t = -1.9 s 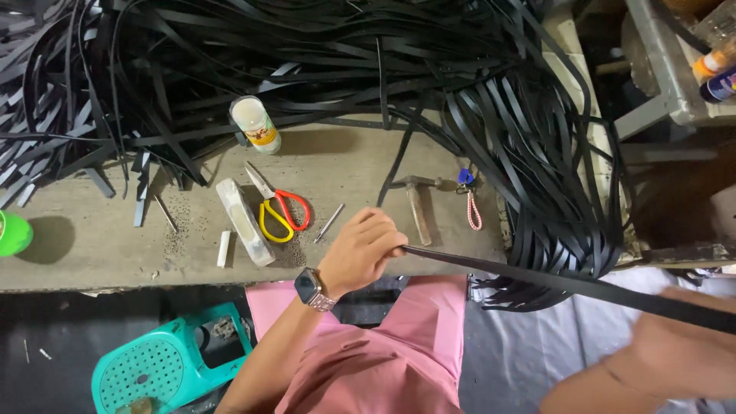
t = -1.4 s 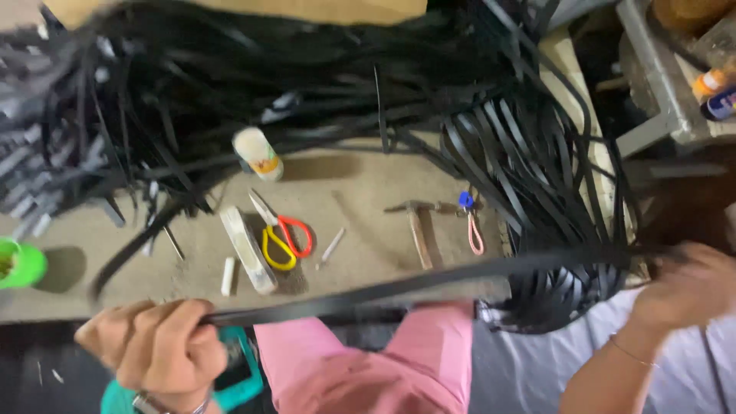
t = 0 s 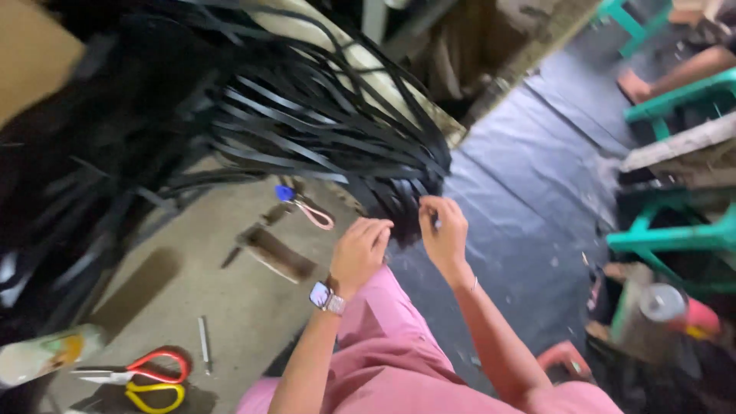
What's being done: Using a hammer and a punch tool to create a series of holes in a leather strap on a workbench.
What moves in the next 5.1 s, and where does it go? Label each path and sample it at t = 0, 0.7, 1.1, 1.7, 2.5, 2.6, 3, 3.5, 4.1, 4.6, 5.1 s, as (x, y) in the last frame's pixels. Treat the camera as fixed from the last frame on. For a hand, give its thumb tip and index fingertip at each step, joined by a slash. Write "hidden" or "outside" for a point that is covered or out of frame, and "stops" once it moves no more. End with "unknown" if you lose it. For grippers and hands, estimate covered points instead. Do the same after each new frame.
black leather strap: hidden (423, 226) (271, 294) (190, 325) (172, 330) stops
thin metal hole punch: (205, 344) (205, 344) (205, 344) (205, 344) (205, 344) (205, 344) (202, 353) (182, 372) (185, 398) (225, 376) (241, 360)
small white wax stick: outside outside outside outside outside outside outside outside outside (219, 370) (232, 355)
left hand: (387, 228)/(392, 224) (389, 280)/(387, 268) (326, 346)/(331, 346) (267, 365)/(279, 377) (215, 351)/(205, 353) (221, 362)/(214, 363) outside outside outside (215, 390)/(214, 374) (230, 370)/(237, 353)
right hand: (424, 208)/(420, 203) (387, 265)/(393, 258) (272, 286)/(269, 295) (137, 271)/(134, 232) (234, 339)/(219, 331) (218, 342)/(206, 342) (199, 350)/(195, 347) (178, 380)/(185, 368) (191, 398)/(188, 409) (237, 382)/(224, 376) (252, 365)/(240, 360)

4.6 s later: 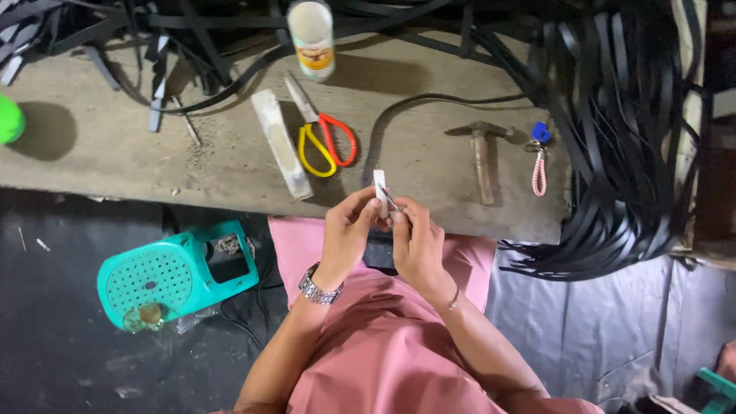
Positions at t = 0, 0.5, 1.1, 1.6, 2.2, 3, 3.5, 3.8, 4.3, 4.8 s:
thin metal hole punch: (392, 201) (420, 205) (415, 211) (414, 209) (409, 211) (409, 214) (396, 211) (385, 214) (333, 199) (360, 195)
small white wax stick: (381, 191) (407, 193) (401, 197) (404, 204) (398, 201) (397, 203) (386, 201) (372, 206) (323, 216) (251, 176)
left hand: (376, 202)/(384, 191) (408, 204)/(421, 198) (400, 205)/(420, 198) (401, 210)/(421, 207) (396, 208)/(417, 204) (394, 210)/(413, 206) (382, 208)/(402, 204) (370, 213)/(389, 205) (314, 228)/(333, 216) (250, 183)/(239, 182)
right hand: (400, 216)/(397, 202) (430, 220)/(424, 206) (419, 220)/(417, 206) (423, 221)/(416, 210) (419, 223)/(412, 215) (418, 224)/(413, 213) (405, 225)/(403, 217) (390, 226)/(390, 217) (351, 214)/(345, 206) (376, 204)/(366, 199)

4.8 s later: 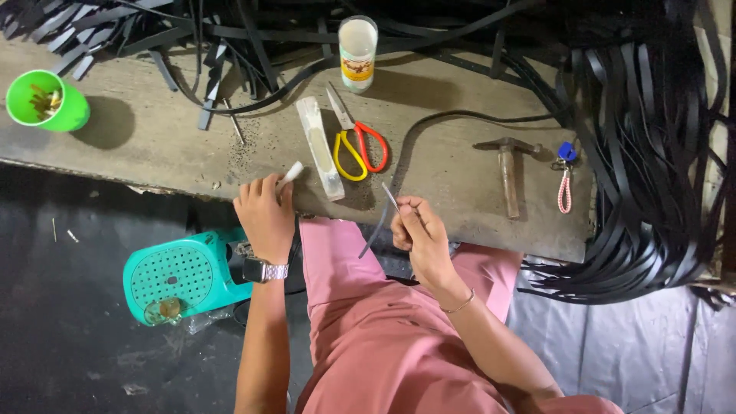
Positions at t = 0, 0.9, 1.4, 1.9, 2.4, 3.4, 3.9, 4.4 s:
black leather strap: (409, 138) (426, 145) (429, 153) (429, 148) stops
thin metal hole punch: (392, 199) (498, 231) (475, 205) (460, 193) (434, 182) (423, 178) (426, 178) (433, 193)
left hand: (289, 181)/(280, 179) (427, 227)/(427, 221) (432, 234)/(437, 223) (448, 200)/(450, 191) (427, 199)/(434, 196) (421, 175)/(426, 173) (424, 176)/(430, 174) (425, 194)/(437, 198)
right hand: (408, 208)/(399, 203) (511, 234)/(501, 227) (486, 199)/(472, 199) (459, 194)/(444, 196) (452, 209)/(441, 189) (432, 215)/(442, 189) (432, 216)/(441, 189) (502, 186)/(525, 169)

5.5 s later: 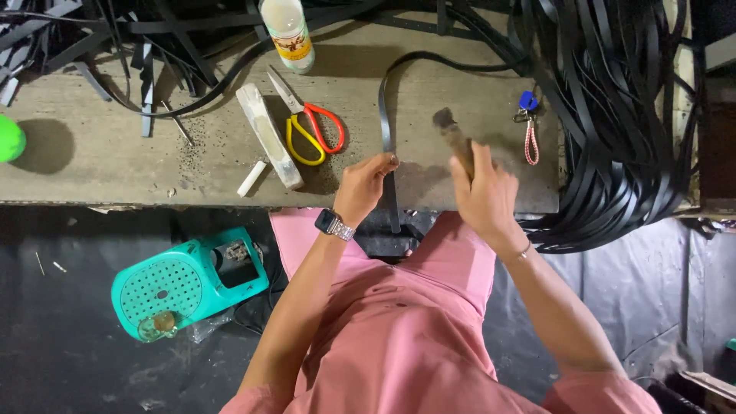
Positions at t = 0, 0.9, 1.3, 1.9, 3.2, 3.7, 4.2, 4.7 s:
thin metal hole punch: (391, 161) (372, 141) (374, 143) (379, 145) (389, 153) (383, 147) (374, 142) (375, 142)
wooden-handled hammer: (458, 143) (462, 137) (462, 137) (462, 137) (455, 133) (468, 126) stops
left hand: (387, 164)/(394, 165) (371, 141)/(375, 141) (375, 142)/(379, 142) (382, 146)/(386, 148) (387, 155)/(393, 159) (382, 150)/(388, 154) (375, 141)/(381, 145) (377, 142)/(383, 147)
right hand: (452, 162)/(467, 149) (387, 189)/(398, 158) (386, 190)/(399, 159) (386, 190)/(399, 159) (452, 147)/(465, 136) (384, 180)/(391, 151) (381, 192)/(394, 150) (381, 192)/(394, 149)

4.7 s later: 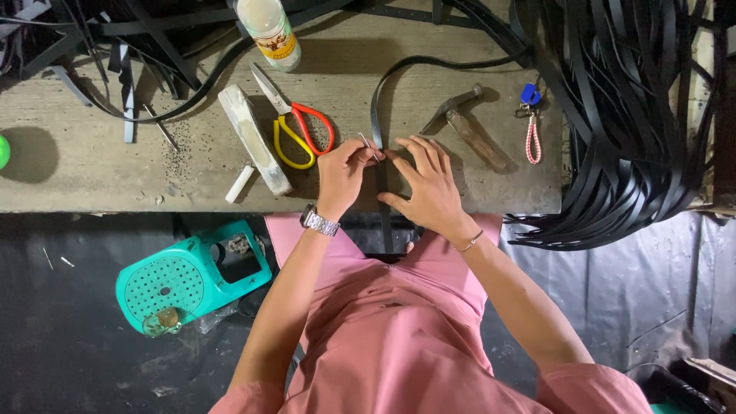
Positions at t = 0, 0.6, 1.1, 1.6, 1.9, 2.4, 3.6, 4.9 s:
thin metal hole punch: (368, 146) (370, 145) (381, 151) (382, 156) (383, 159) (380, 151) (370, 145) (379, 151)
wooden-handled hammer: (465, 128) (465, 128) (464, 127) (417, 161) (419, 159) (456, 127) stops
left hand: (370, 146)/(376, 151) (372, 146)/(379, 151) (377, 154)/(384, 159) (381, 157)/(384, 165) (381, 158)/(385, 164) (380, 156)/(384, 160) (371, 145)/(378, 151) (379, 154)/(384, 160)
right hand: (375, 198)/(389, 153) (376, 198)/(388, 153) (461, 149)/(480, 130) (418, 185)/(433, 174) (421, 179)/(441, 181) (406, 163)/(409, 137) (376, 194)/(385, 152) (459, 142)/(477, 131)

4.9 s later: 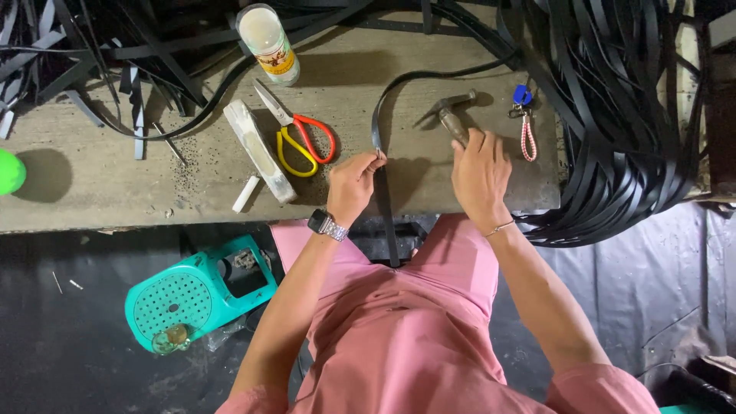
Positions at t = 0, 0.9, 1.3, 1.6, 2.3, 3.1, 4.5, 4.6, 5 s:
thin metal hole punch: (378, 155) (379, 156) (380, 154) (352, 142) (369, 148) (377, 159) (373, 147) stops
left hand: (378, 158)/(383, 163) (378, 161)/(382, 166) (380, 158)/(383, 165) (353, 142)/(363, 146) (371, 148)/(378, 153) (381, 161)/(384, 165) (374, 148)/(381, 153) stops
right hand: (455, 143)/(472, 132) (442, 154)/(456, 139) (397, 172)/(400, 148) (378, 186)/(388, 159) (381, 198)/(390, 165) (380, 198)/(385, 160) (380, 197)/(398, 170) (381, 197)/(397, 169) (383, 194)/(390, 163)

